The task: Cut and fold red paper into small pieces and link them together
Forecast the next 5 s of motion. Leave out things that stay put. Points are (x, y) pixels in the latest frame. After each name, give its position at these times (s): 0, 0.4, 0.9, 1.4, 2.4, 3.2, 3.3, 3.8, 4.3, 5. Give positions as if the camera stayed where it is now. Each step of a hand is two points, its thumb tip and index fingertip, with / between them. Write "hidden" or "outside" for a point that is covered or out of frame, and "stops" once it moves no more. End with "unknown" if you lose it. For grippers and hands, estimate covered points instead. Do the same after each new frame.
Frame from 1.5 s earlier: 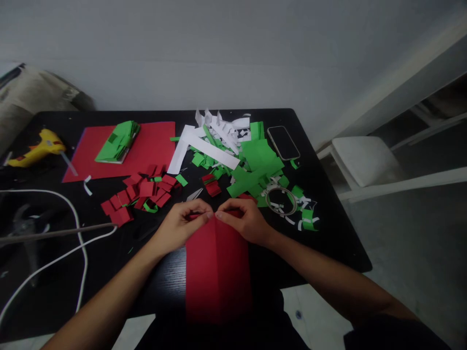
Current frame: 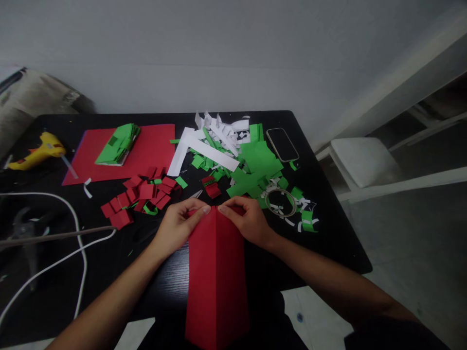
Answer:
creased red paper: (215, 272) (216, 275) (205, 246) (200, 247) (206, 231) (204, 230) (204, 229) (204, 216) (198, 214) (196, 205)
left hand: (213, 207)/(211, 213) (207, 203)/(205, 208) (195, 193)/(199, 199) (188, 192)/(187, 209) (184, 195)/(178, 215) (183, 194)/(178, 215) (181, 192)/(178, 213) (185, 192)/(176, 214) (180, 192)/(173, 215) (187, 194)/(189, 207)
right hand: (219, 206)/(219, 211) (221, 202)/(221, 203) (225, 197)/(232, 202) (227, 193)/(230, 199) (229, 192)/(226, 194) (231, 190)/(227, 190) (230, 191)/(227, 193) (225, 196)/(224, 196) (227, 193)/(224, 194) (225, 198)/(222, 195)

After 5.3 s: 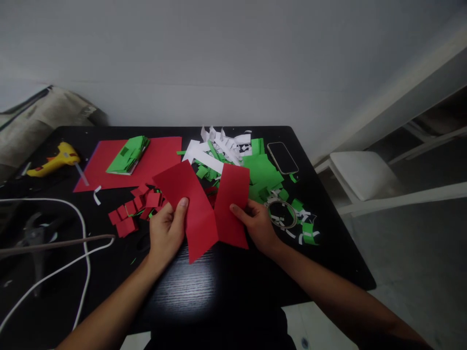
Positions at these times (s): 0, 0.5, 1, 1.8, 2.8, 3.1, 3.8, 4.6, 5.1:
creased red paper: (196, 211) (198, 208) (193, 197) (187, 194) (180, 191) (171, 187) (219, 222) (217, 227) (209, 254)
flat red paper strip: hidden hidden hidden hidden (226, 208) (233, 205) (238, 207) (236, 203) (236, 203)
left hand: (187, 202)/(180, 224) (196, 203)/(195, 203) (190, 200)/(178, 217) (183, 198)/(180, 211) (176, 195)/(172, 208) (171, 191)/(165, 210) (207, 220)/(200, 239) (207, 217)/(200, 238) (203, 216)/(212, 209)
right hand: (230, 205)/(228, 203) (229, 207)/(229, 213) (228, 208)/(232, 216) (220, 221)/(224, 226) (222, 217)/(228, 226) (229, 210)/(230, 214) (230, 204)/(229, 205) (235, 199)/(237, 208) (220, 217)/(229, 224)

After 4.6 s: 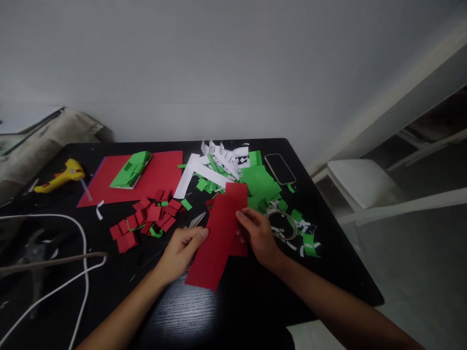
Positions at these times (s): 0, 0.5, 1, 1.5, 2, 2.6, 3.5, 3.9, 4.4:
creased red paper: (217, 240) (209, 269) (194, 272) (195, 268) (200, 258) (206, 281) (187, 282) (185, 283) (183, 281)
left hand: (207, 230)/(200, 252) (203, 229)/(213, 221) (217, 236)/(220, 241) (222, 240)/(216, 245) (224, 240)/(215, 246) (218, 232)/(218, 242) (219, 239)/(216, 243) stops
right hand: (235, 212)/(237, 220) (220, 230)/(229, 237) (222, 233)/(224, 238) (223, 229)/(226, 227) (232, 216)/(234, 217) (224, 225)/(226, 225) (219, 240)/(219, 228) (219, 242)/(220, 232) (218, 244)/(220, 235)

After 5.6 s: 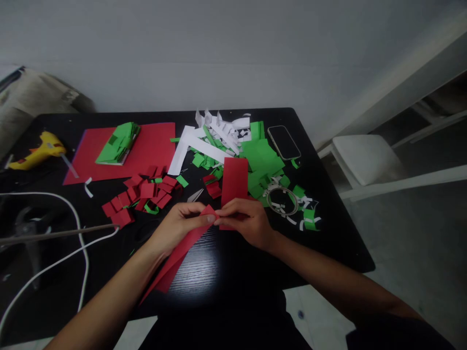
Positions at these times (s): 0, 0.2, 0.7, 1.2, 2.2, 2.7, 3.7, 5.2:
creased red paper: (179, 254) (178, 254) (178, 254) (178, 254) (179, 254) (184, 255) (193, 257) (212, 203)
left hand: (216, 217)/(213, 221) (216, 217)/(214, 220) (217, 217)/(214, 220) (217, 217)/(214, 221) (217, 216)/(213, 221) (212, 209)/(212, 214) (216, 213)/(212, 219) (183, 189)/(178, 194)
right hand: (215, 225)/(216, 216) (215, 224)/(216, 216) (214, 224)/(215, 216) (214, 224)/(215, 216) (217, 218)/(219, 221) (218, 220)/(221, 222) (222, 213)/(226, 216) (245, 183)/(233, 198)

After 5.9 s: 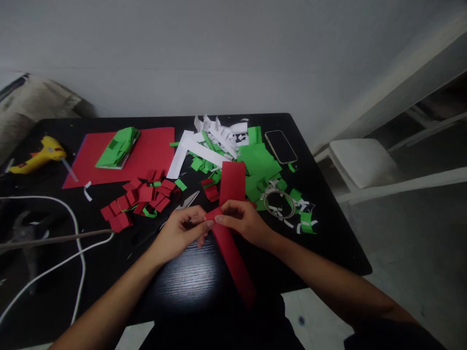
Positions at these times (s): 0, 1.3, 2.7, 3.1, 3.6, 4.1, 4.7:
creased red paper: (231, 253) (238, 256) (241, 256) (240, 256) (239, 258) (234, 253) (233, 255)
left hand: (216, 221)/(207, 231) (219, 224)/(214, 230) (214, 222)/(217, 214) (215, 223)/(215, 214) (212, 217)/(209, 227) (208, 215)/(205, 224) (208, 214)/(206, 224)

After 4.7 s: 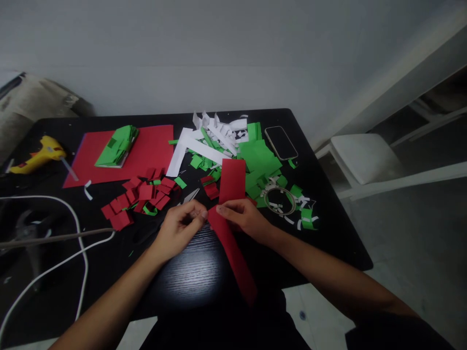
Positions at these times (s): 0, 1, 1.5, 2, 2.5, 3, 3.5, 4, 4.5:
creased red paper: (233, 252) (234, 244) (231, 243) (230, 238) (224, 232) (221, 226) (215, 221) (201, 212) (193, 206)
left hand: (208, 212)/(206, 221) (203, 207)/(203, 215) (208, 207)/(206, 216) (203, 201)/(202, 212) (209, 206)/(203, 214) (212, 207)/(204, 223) (215, 211)/(205, 227) (205, 204)/(199, 221) (202, 201)/(198, 217)
right hand: (213, 211)/(214, 219) (213, 215)/(210, 223) (209, 221)/(207, 230) (209, 221)/(208, 227) (211, 215)/(208, 226) (213, 213)/(209, 221) (213, 213)/(209, 223) (211, 213)/(210, 225) (212, 211)/(210, 220)

